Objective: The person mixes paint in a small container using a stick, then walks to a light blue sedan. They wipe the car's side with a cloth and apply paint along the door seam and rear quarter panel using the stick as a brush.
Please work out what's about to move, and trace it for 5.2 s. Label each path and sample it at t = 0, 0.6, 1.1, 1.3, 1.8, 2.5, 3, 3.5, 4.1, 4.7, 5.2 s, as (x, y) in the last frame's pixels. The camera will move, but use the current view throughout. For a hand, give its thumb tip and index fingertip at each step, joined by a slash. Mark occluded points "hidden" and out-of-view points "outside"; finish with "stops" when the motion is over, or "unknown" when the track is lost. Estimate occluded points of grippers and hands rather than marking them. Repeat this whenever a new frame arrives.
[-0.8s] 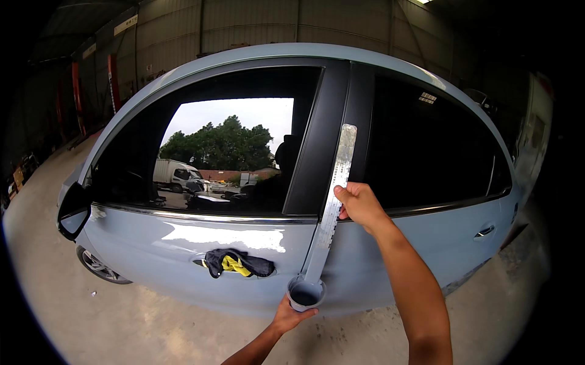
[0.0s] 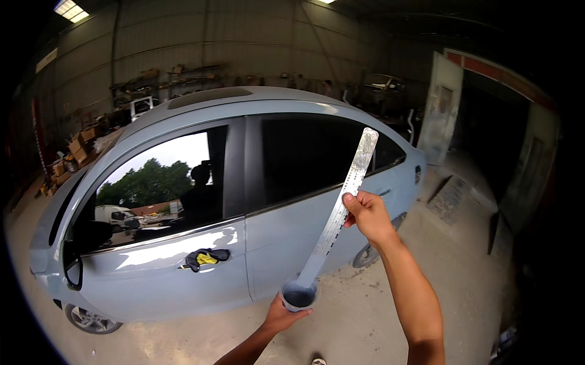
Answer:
small plastic paint cup: (298, 296) outside hidden hidden hidden hidden hidden hidden hidden hidden (534, 284)
left hand: (312, 310)/(300, 287) outside/(457, 355) unknown

